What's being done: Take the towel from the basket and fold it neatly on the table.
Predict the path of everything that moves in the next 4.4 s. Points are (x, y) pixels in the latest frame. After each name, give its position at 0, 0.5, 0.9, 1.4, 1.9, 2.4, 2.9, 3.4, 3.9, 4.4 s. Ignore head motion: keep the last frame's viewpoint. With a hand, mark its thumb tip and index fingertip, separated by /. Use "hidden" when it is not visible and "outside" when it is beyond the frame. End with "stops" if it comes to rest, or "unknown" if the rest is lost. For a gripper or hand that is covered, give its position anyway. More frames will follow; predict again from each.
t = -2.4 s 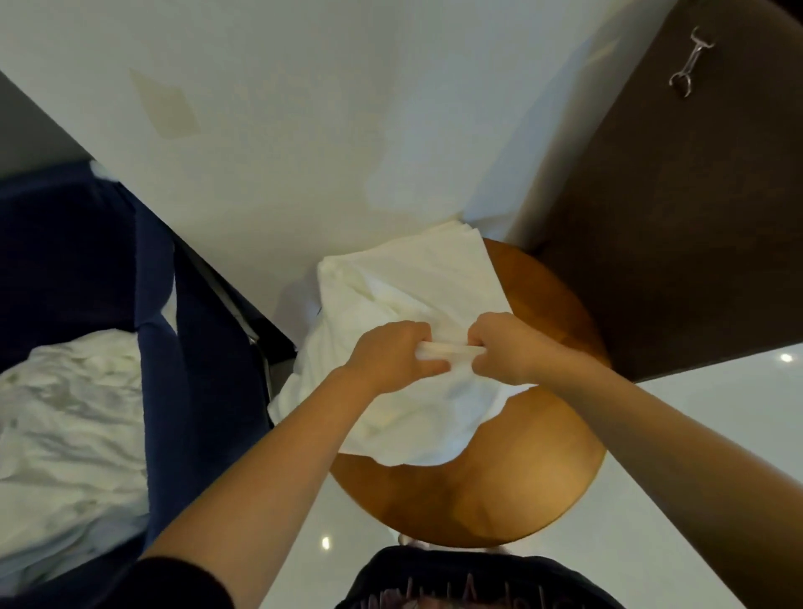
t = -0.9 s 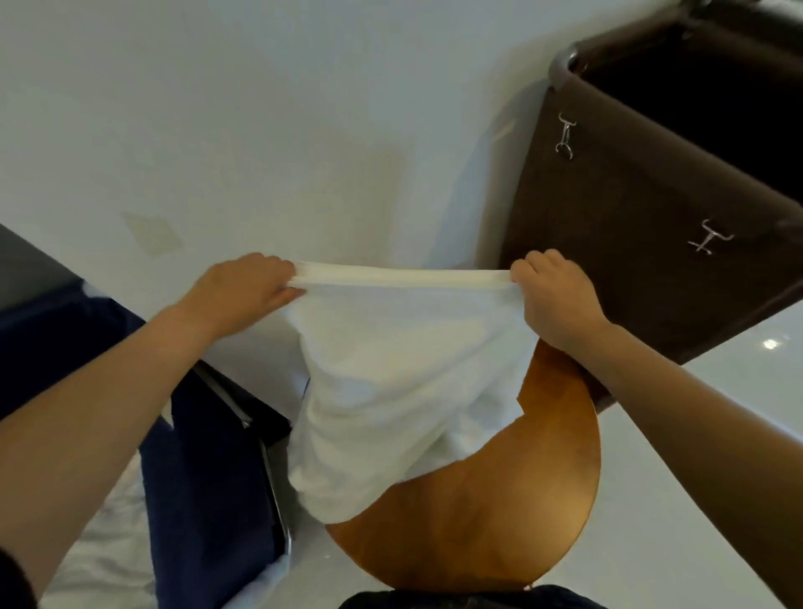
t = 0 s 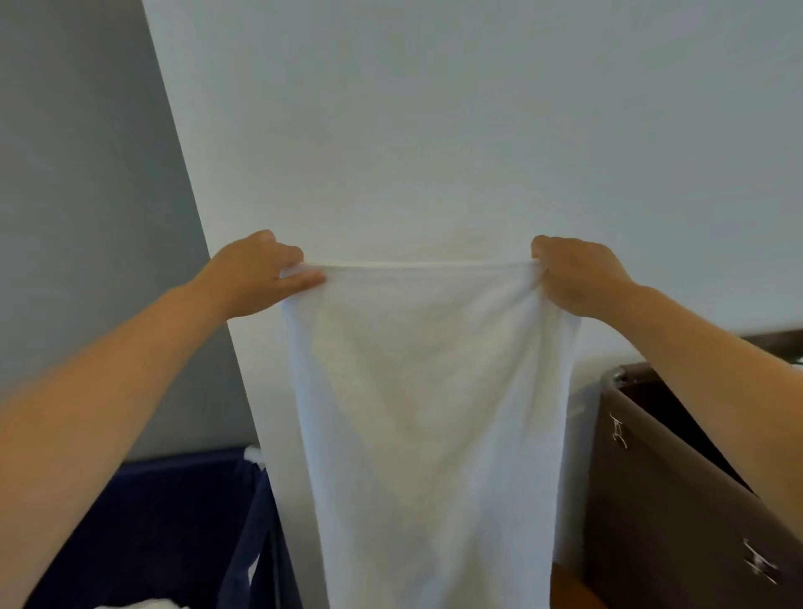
white towel: (433, 433) (436, 421) (437, 386) (423, 376) (423, 390) (419, 377) (473, 569) outside outside outside
left hand: (319, 269)/(282, 280) (332, 262)/(310, 222) (322, 241)/(304, 241) (326, 229)/(317, 228) (319, 275)/(309, 278) (314, 245)/(296, 255) (328, 397)/(297, 424) outside outside (371, 545)/(356, 555)
right hand: (558, 263)/(546, 262) (571, 254)/(561, 259) (554, 222)/(544, 233) (543, 213)/(538, 223) (488, 282)/(523, 248) (479, 235)/(506, 210) (541, 395)/(566, 360) outside outside (498, 542)/(502, 534)

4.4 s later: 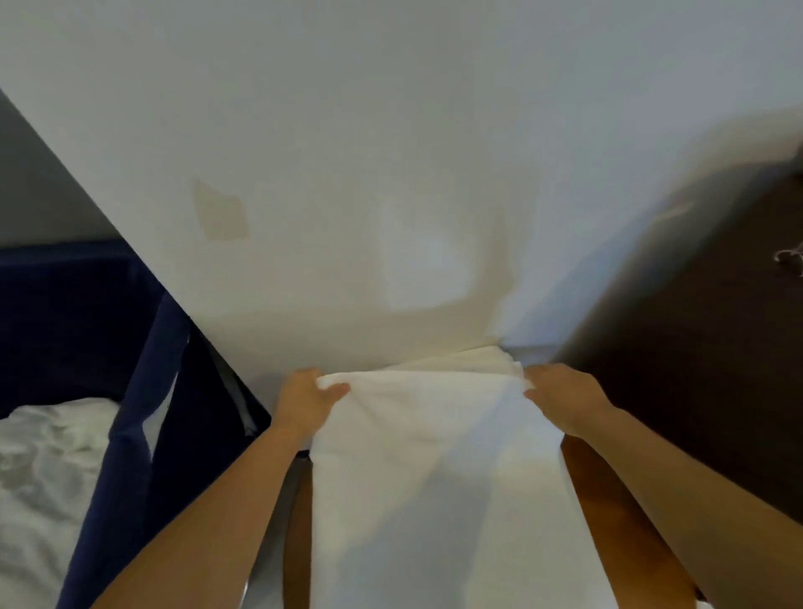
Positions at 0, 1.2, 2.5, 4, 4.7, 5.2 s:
white towel: (445, 496) (442, 515) (447, 502) hidden hidden hidden
left hand: (344, 380)/(323, 395) (366, 403)/(361, 404) (390, 409)/(351, 373) outside outside outside
right hand: (520, 382)/(523, 370) (440, 412)/(435, 379) (453, 402)/(454, 373) outside/(2, 502) outside outside

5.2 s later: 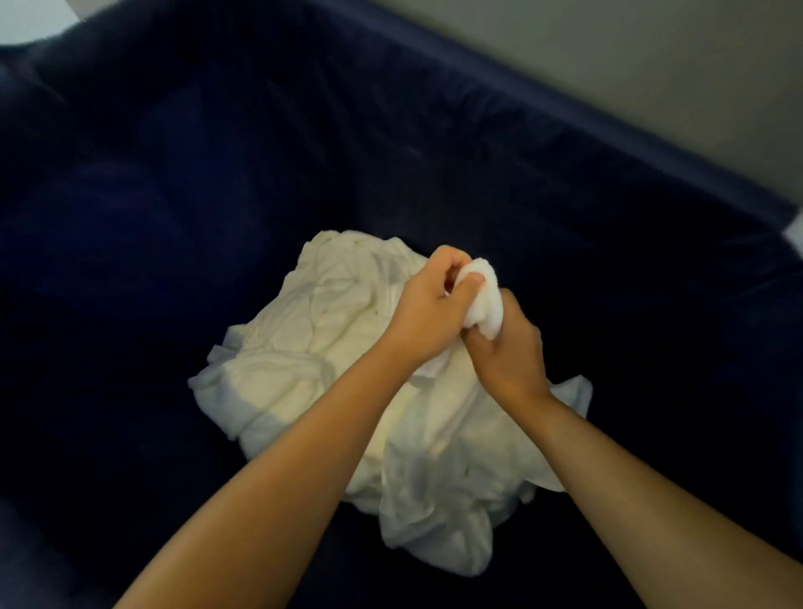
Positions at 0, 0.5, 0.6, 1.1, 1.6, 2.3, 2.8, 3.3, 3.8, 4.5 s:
white towel: (452, 364) outside hidden hidden hidden hidden hidden hidden outside outside
left hand: (482, 270)/(480, 268) outside outside unknown

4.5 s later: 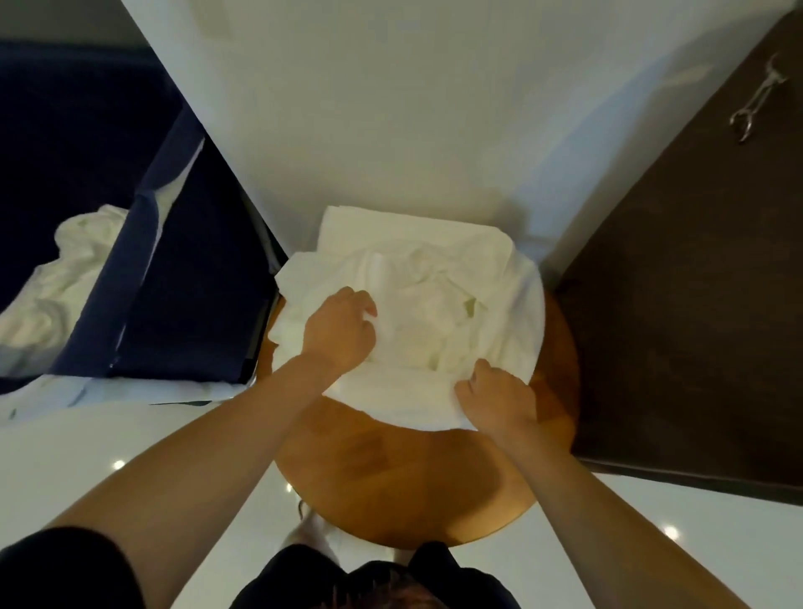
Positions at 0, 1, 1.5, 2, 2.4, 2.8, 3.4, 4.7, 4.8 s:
white towel: (414, 333) (414, 332) (422, 349) (396, 363) (395, 369) (359, 354) (239, 333) (300, 316) (312, 316)
left hand: (356, 313)/(369, 304) (481, 312)/(463, 337) (427, 316)/(445, 321) (379, 317)/(396, 292) (367, 270)/(383, 273) (293, 229)/(310, 212) (178, 68)/(156, 75) (324, 116)/(293, 165) (309, 148)/(272, 193)
right hand: (463, 369)/(475, 379) (434, 358)/(435, 370) (461, 314)/(458, 304) (409, 293)/(415, 283) (398, 330)/(418, 322) (405, 249)/(421, 239) (237, 176)/(326, 172) outside/(347, 42) outside/(418, 45)

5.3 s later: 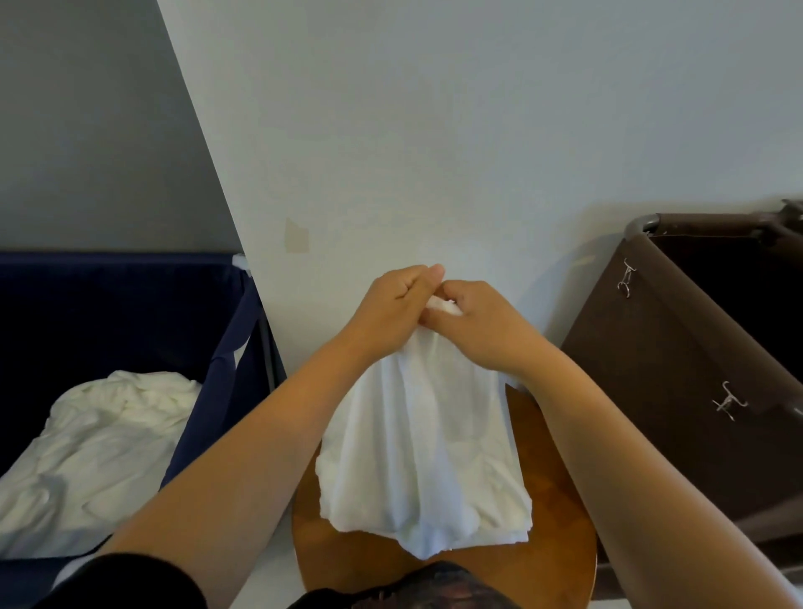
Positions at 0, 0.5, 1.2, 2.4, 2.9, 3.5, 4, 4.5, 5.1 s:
white towel: (420, 427) (427, 422) (444, 407) (459, 395) (450, 355) (440, 395) (436, 392) (429, 363) (445, 311)
left hand: (435, 262)/(437, 306) (431, 288)/(400, 316) (423, 278)/(396, 302) (391, 321)/(395, 326) (443, 187)/(438, 194) (385, 287)/(394, 287) (482, 244)/(463, 260) (436, 212)/(427, 232) (419, 185)/(388, 197)
right hand: (413, 300)/(420, 316) (446, 327)/(439, 299) (484, 297)/(482, 269) (508, 262)/(510, 277) (547, 231)/(554, 221) (516, 248)/(534, 276) (478, 263)/(484, 286) (477, 255)/(488, 210) (563, 125)/(582, 155)

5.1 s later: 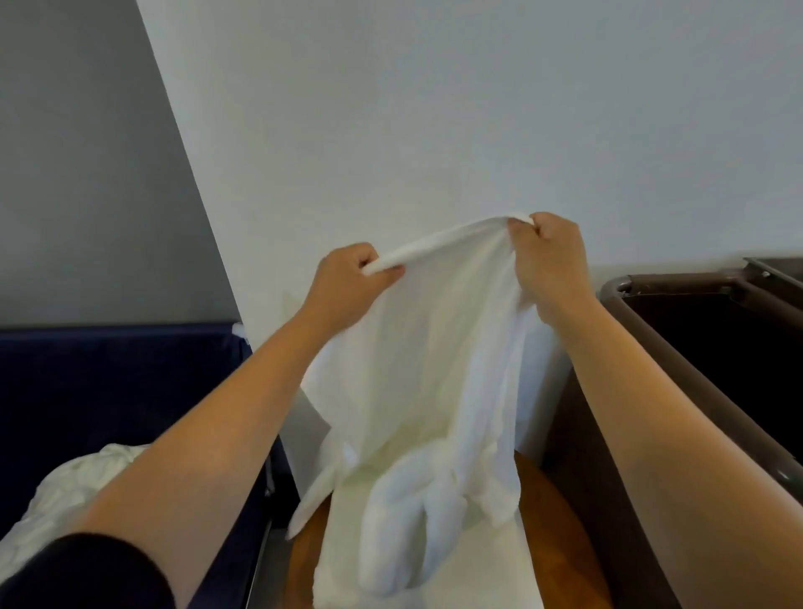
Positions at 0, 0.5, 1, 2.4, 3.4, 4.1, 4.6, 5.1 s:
white towel: (427, 383) (411, 403) (419, 422) (416, 500) (403, 491) stops
left hand: (399, 267)/(371, 280) (449, 222)/(452, 243) (407, 265)/(400, 281) (398, 449)/(405, 443) (373, 441)/(377, 431) (352, 459)/(359, 448) (327, 442)/(338, 428) (323, 449)/(337, 434)
right hand: (519, 216)/(536, 243) (422, 246)/(414, 221) (470, 244)/(476, 255) (436, 459)/(422, 439) (391, 431)/(401, 441) (390, 460)/(410, 462) (431, 450)/(448, 461) (436, 468)/(449, 474)

